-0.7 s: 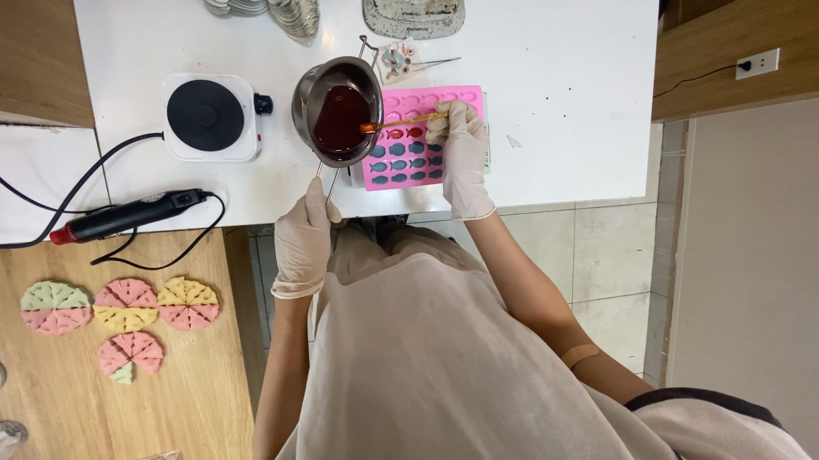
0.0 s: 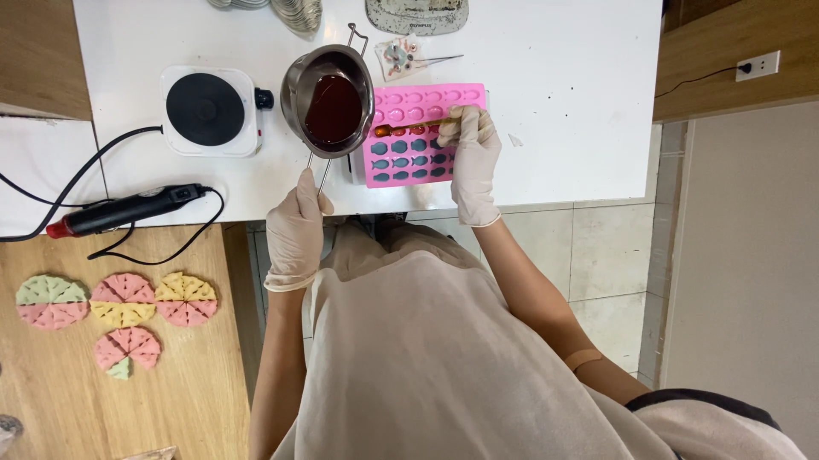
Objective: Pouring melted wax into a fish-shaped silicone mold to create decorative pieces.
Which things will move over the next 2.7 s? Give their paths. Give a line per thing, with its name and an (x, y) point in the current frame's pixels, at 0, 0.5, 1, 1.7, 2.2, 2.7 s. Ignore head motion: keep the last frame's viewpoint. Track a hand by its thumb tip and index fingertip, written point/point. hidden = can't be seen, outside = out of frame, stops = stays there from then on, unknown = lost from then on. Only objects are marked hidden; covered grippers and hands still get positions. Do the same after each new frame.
small gold spoon: (417, 125) (418, 130) (412, 105) (396, 108) (411, 106) (415, 111)
right hand: (471, 109)/(453, 115) (450, 127)/(440, 128) (471, 91)/(452, 97) (449, 85)/(432, 96) (465, 86)/(446, 96) (465, 97)/(449, 103)

